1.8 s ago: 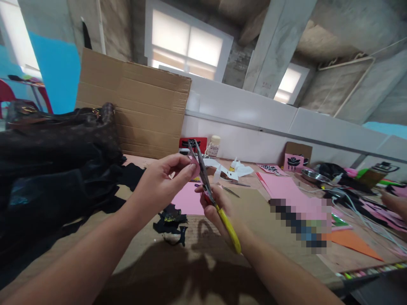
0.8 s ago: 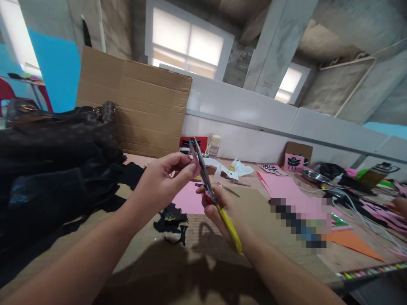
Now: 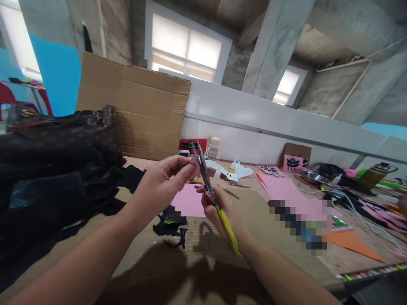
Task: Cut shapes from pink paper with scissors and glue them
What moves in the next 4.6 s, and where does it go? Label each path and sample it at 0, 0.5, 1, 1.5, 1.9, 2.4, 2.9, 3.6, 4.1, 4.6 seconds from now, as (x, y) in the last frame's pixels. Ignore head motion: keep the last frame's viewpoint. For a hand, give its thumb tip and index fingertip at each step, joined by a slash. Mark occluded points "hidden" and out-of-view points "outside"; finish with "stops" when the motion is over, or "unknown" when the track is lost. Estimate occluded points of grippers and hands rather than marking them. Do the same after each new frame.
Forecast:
scissors with yellow and red handles: (210, 193) (209, 194) (209, 194) (209, 194) (258, 167) (243, 191) (241, 190) (245, 193) stops
left hand: (196, 166)/(197, 171) (197, 166)/(194, 174) (198, 166)/(195, 175) (198, 166)/(195, 173) (200, 174)/(197, 176) (206, 238)/(194, 244) (180, 207)/(175, 211) (187, 213)/(192, 210) (183, 215)/(184, 217) (184, 216)/(184, 216)
right hand: (204, 206)/(198, 193) (202, 207)/(197, 194) (204, 207)/(197, 194) (201, 208)/(198, 195) (247, 168)/(247, 166) (244, 196)/(245, 192) (237, 198)/(234, 188) (221, 229)/(209, 206) unknown

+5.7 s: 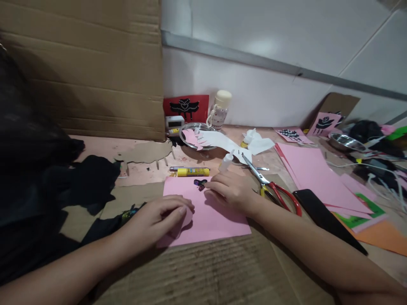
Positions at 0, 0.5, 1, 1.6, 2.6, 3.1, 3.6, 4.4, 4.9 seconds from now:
curvy pink paper cutout: (193, 137) (193, 137) (193, 139) (191, 123) (193, 222) (193, 228) (161, 191) (142, 173) (145, 172)
left hand: (187, 208)/(191, 227) (178, 200)/(186, 185) (193, 149)/(194, 140) (204, 127)/(200, 126) (198, 270)/(196, 245) (205, 283)/(202, 274) (163, 254)/(162, 226) (122, 218)/(124, 202) (125, 217)/(131, 198)
right hand: (208, 191)/(206, 190) (222, 235)/(221, 238) (223, 249)/(214, 237) (237, 235)/(217, 219) (214, 254)/(210, 247) (219, 241)/(218, 231) (259, 189)/(257, 181) unknown

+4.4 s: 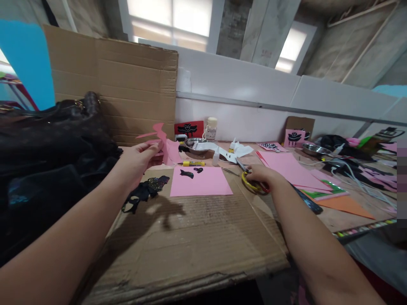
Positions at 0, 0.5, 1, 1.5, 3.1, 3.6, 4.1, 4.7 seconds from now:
scissors with yellow and red handles: (244, 172) (244, 173) (247, 171) (233, 156) (198, 179) stops
curvy pink paper cutout: (167, 147) (167, 148) (168, 149) (165, 148) (171, 147) (165, 142) (173, 150) (178, 152)
left hand: (167, 143)/(165, 146) (168, 144)/(166, 147) (168, 146)/(167, 147) (167, 142)/(164, 143) (170, 145)/(170, 145) (163, 138)/(164, 142) (172, 143)/(171, 146) (174, 147)/(174, 148)

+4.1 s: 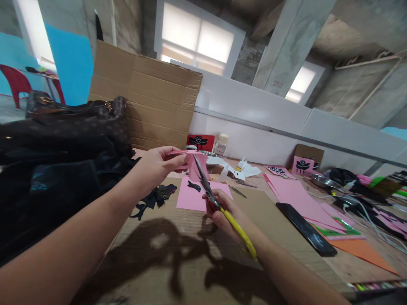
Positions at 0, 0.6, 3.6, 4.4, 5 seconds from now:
curvy pink paper cutout: (195, 163) (199, 166) (203, 166) stops

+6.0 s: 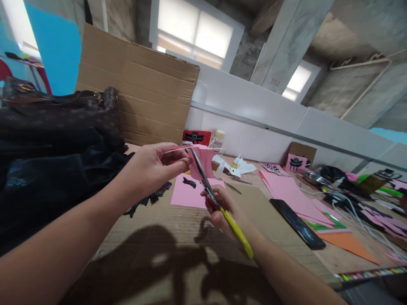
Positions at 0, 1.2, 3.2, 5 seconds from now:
curvy pink paper cutout: (200, 158) (200, 159) (194, 162) (185, 151)
left hand: (194, 162)/(190, 163) (195, 162)/(185, 166) (179, 163)/(190, 136) (180, 148)/(177, 154)

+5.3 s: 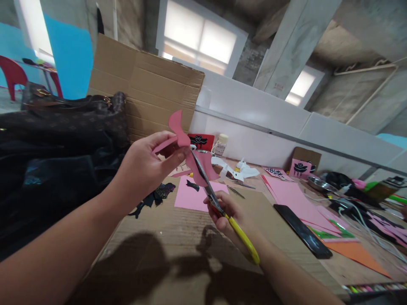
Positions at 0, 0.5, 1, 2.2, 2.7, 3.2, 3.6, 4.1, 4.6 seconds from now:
right hand: (215, 222)/(205, 206) (213, 223)/(206, 207) (211, 221)/(206, 206) (215, 215)/(208, 204) stops

